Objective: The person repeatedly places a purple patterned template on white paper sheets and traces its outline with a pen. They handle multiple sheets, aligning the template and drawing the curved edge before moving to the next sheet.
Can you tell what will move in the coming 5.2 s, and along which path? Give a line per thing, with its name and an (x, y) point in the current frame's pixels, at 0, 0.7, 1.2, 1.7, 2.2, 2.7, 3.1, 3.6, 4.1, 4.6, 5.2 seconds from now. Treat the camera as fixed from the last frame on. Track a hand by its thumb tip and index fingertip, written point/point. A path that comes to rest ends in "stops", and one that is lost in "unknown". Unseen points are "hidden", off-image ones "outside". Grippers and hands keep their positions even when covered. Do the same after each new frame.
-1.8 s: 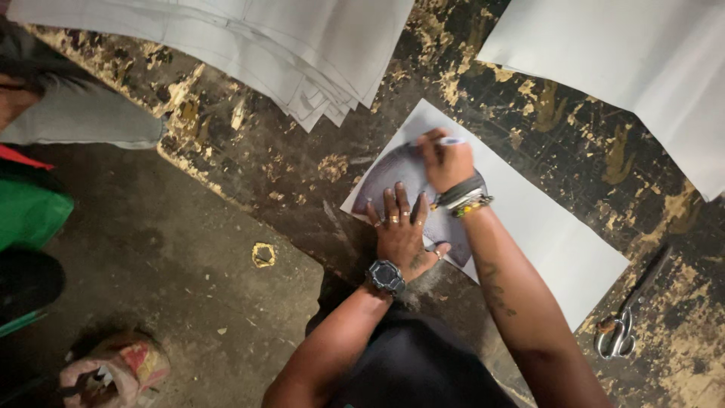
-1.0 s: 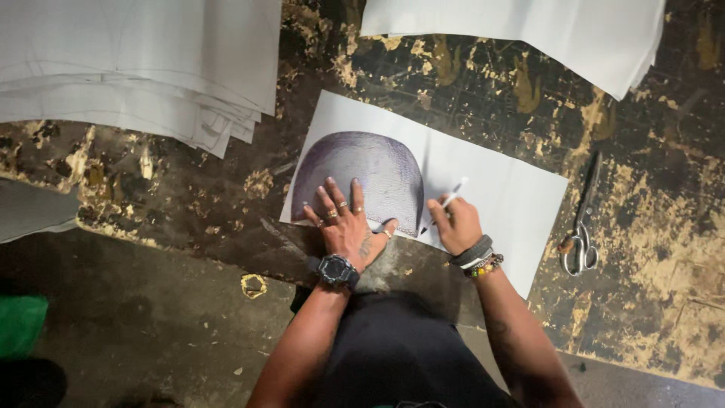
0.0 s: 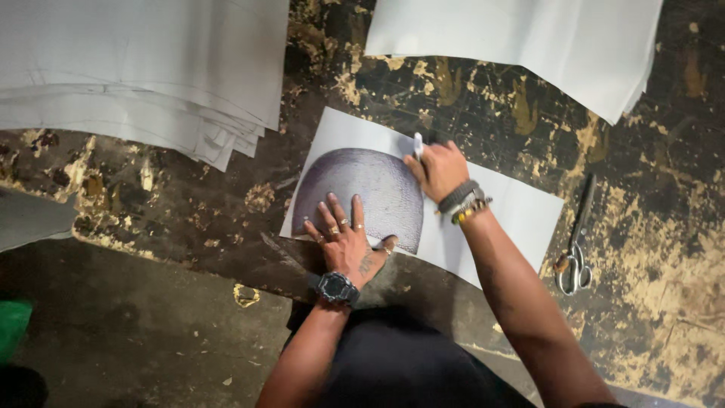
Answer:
purple patterned template: (362, 195) (372, 188) (369, 190) (379, 198) (382, 197) (383, 196) (385, 194) (384, 194) (429, 206) (475, 228) (474, 229)
white pen: (418, 147) (288, 208) (456, 196) (368, 230) (354, 232) (376, 229) (454, 246) (460, 251) (463, 263) (485, 302) (494, 316)
left hand: (395, 238)/(353, 194) (383, 248)/(356, 206) (345, 226)/(360, 190) (344, 204)/(374, 154) (349, 207)/(376, 157) (348, 208)/(373, 155) (353, 218)/(376, 155) (351, 217)/(374, 154) (409, 237)/(422, 208) (460, 258)/(475, 233) (480, 260)/(478, 220)
right hand: (406, 159)/(421, 164) (297, 199)/(291, 191) (423, 203)/(426, 197) (342, 230)/(347, 231) (327, 235)/(338, 233) (351, 226)/(362, 233) (435, 240)/(438, 242) (443, 241)/(445, 247) (452, 254)/(463, 240) (473, 294)/(486, 282) (480, 302)/(499, 293)

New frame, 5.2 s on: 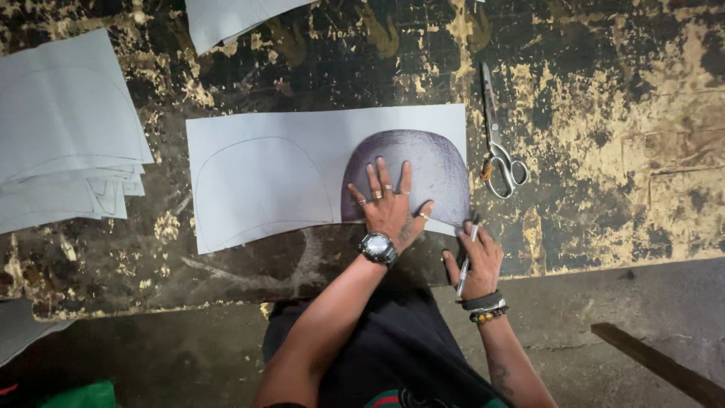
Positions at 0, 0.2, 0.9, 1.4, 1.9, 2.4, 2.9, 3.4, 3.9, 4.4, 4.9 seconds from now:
purple patterned template: (406, 177) (404, 177) (399, 177) (397, 178) (394, 166) (399, 175) (401, 175) (396, 175) (394, 174) (412, 177) (413, 175)
white pen: (467, 261) (468, 259) (462, 260) (461, 262) (418, 182) (350, 190) (343, 174) (445, 119) (484, 248) (413, 233) (388, 223)
left hand: (429, 206)/(406, 165) (426, 207)/(400, 164) (425, 209)/(395, 165) (424, 210)/(394, 167) (418, 215)/(394, 169) (410, 198)/(395, 164) (425, 211)/(398, 167) (426, 210)/(398, 164) (423, 207)/(394, 163) (408, 189)/(405, 166) (405, 175)/(405, 161)
right hand: (447, 252)/(461, 233) (447, 253)/(462, 234) (443, 252)/(454, 238) (444, 255)/(452, 242) (392, 184)/(386, 175) (340, 212)/(345, 208) (331, 195)/(332, 193) (416, 121)/(421, 124) (465, 232)/(465, 230) (387, 238)/(381, 230) (364, 228)/(363, 222)

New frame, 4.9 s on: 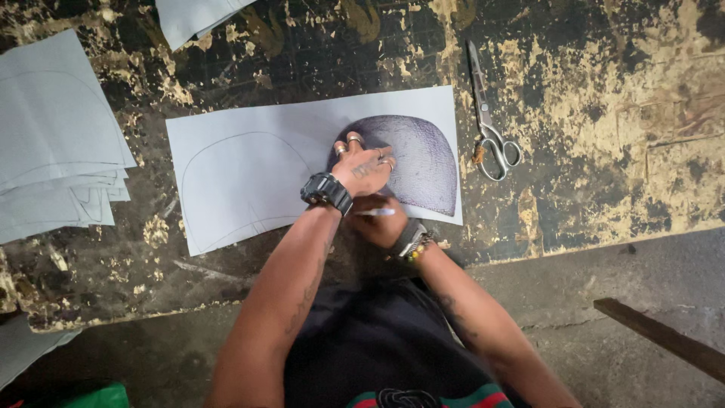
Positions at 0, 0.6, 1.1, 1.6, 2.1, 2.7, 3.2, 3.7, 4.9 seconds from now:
purple patterned template: (399, 162) (397, 167) (404, 228) (435, 229) (436, 228) (446, 231) (441, 235) (477, 215) (327, 190)
white pen: (376, 212) (557, 227) (460, 227) (490, 238) (489, 246) (506, 238) (502, 241) (565, 222) (528, 195)
white paper sheet: (317, 159) (317, 159) (331, 157) (374, 158) (81, 190) (45, 185) (63, 187) stops
white paper sheet: (195, 14) (195, 14) (195, 14) (195, 14) (195, 14) (195, 14) outside (332, 144) (358, 187)
left hand: (391, 162)/(390, 148) (402, 193)/(394, 154) (229, 162)/(171, 163) (246, 173)/(236, 169) (19, 199)/outside (66, 162)/(14, 156) (253, 41)/(244, 42) (291, 273)/(295, 270) (244, 238)/(223, 221)
right hand: (352, 219)/(351, 213) (523, 207)/(521, 199) (433, 221)/(462, 198) (463, 223)/(498, 219) (480, 227)/(496, 220) (491, 228)/(512, 228) (490, 228)/(508, 227) (558, 193)/(558, 202) (498, 177)/(528, 161)

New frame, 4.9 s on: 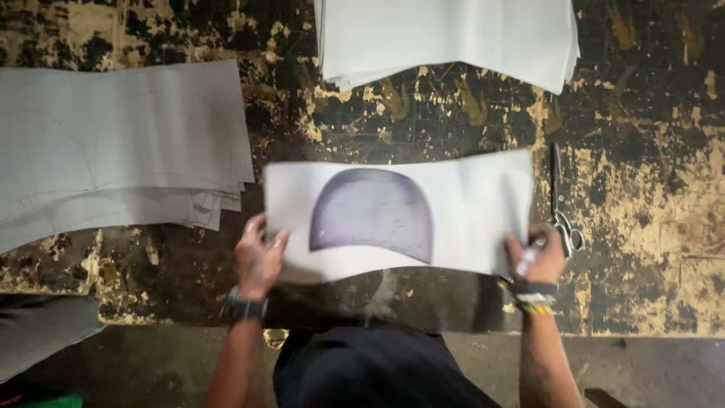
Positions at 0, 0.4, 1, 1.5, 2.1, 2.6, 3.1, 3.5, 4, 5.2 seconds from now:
purple patterned template: (372, 211) (398, 203) (350, 210) (349, 210) (349, 212) (348, 213) (347, 213) (347, 215) (347, 210) (352, 208)
white pen: (530, 255) (500, 261) (419, 234) (422, 235) (425, 236) (426, 235) (428, 233) (427, 234) (309, 228) (318, 226)
white paper sheet: (399, 215) (422, 205) stops
left hand: (285, 234)/(268, 214) (410, 227)/(398, 192) (383, 243)/(350, 206) (385, 242)/(349, 206) (386, 243)/(349, 207) (385, 243)/(348, 207) (384, 244)/(349, 209) (383, 244)/(350, 209) (381, 247)/(352, 213) (377, 249)/(358, 219)
right hand: (509, 235)/(534, 229) (477, 253)/(502, 239) (402, 244)/(407, 219) (407, 242)/(409, 218) (408, 244)/(409, 221) (409, 245)/(410, 221) (412, 244)/(413, 221) (410, 234)/(409, 212) (294, 249)/(299, 244) (305, 249)/(304, 242)

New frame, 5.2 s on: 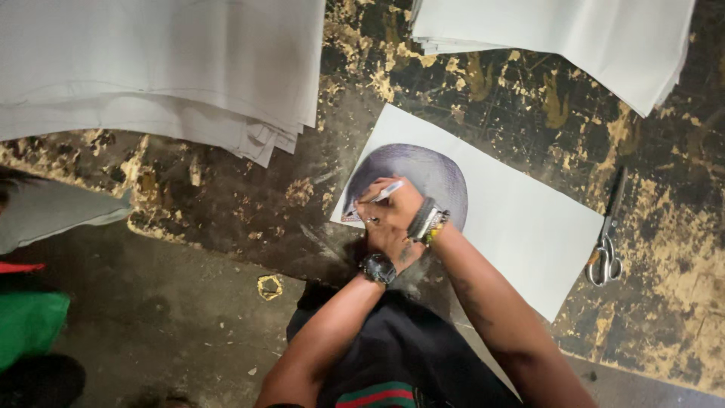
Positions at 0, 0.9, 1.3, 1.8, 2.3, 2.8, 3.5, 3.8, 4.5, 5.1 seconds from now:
purple patterned template: (412, 188) (412, 194) (412, 194) (418, 194) (430, 196) (429, 198) (430, 194) (430, 193) (445, 240) (481, 228)
white pen: (383, 194) (406, 164) (493, 184) (488, 295) (411, 236) (399, 234) (501, 269) (496, 268) (491, 260) (524, 268)
white paper sheet: (470, 204) (470, 204) (470, 204) (470, 204) (470, 204) (470, 204) (470, 204) (470, 204) (462, 212) (432, 196)
left hand: (423, 236)/(414, 200) (432, 235)/(409, 195) (433, 236)/(415, 192) (436, 234)/(421, 190) (397, 203)/(429, 190) (396, 204)/(425, 189) (388, 194)/(427, 187) (390, 192)/(427, 186) (421, 218)/(413, 180) (349, 161)/(343, 154)
right hand: (363, 211)/(363, 204) (381, 161)/(382, 161) (468, 169)/(473, 173) (464, 282)/(469, 278) (398, 240)/(393, 233) (389, 235)/(384, 229) (484, 264)/(484, 263) (479, 263)/(478, 263) (459, 269)/(487, 247) (496, 264)/(523, 249)

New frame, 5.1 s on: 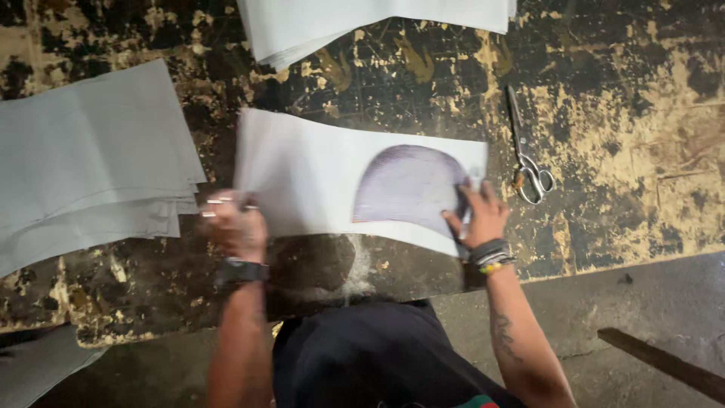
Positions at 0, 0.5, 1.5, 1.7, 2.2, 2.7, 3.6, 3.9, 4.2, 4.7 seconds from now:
white pen: (470, 206) (478, 206) (480, 208) (481, 208) (479, 210) (424, 176) (371, 180) (392, 158) (427, 148) (376, 176)
white paper sheet: (360, 184) (349, 165) stops
left hand: (249, 197)/(240, 194) (433, 222)/(414, 182) (436, 223)/(408, 179) (435, 223)/(408, 179) (434, 224)/(406, 180) (428, 228)/(404, 186) (422, 229)/(412, 196) (435, 221)/(412, 178) (432, 221)/(405, 177) (429, 222)/(409, 196)
right hand: (442, 216)/(461, 189) (447, 218)/(468, 190) (452, 224)/(469, 196) (452, 223)/(469, 196) (451, 226)/(467, 198) (402, 184)/(396, 183) (354, 193)/(353, 189) (374, 164)/(374, 165) (405, 153)/(404, 155) (361, 189)/(362, 186)

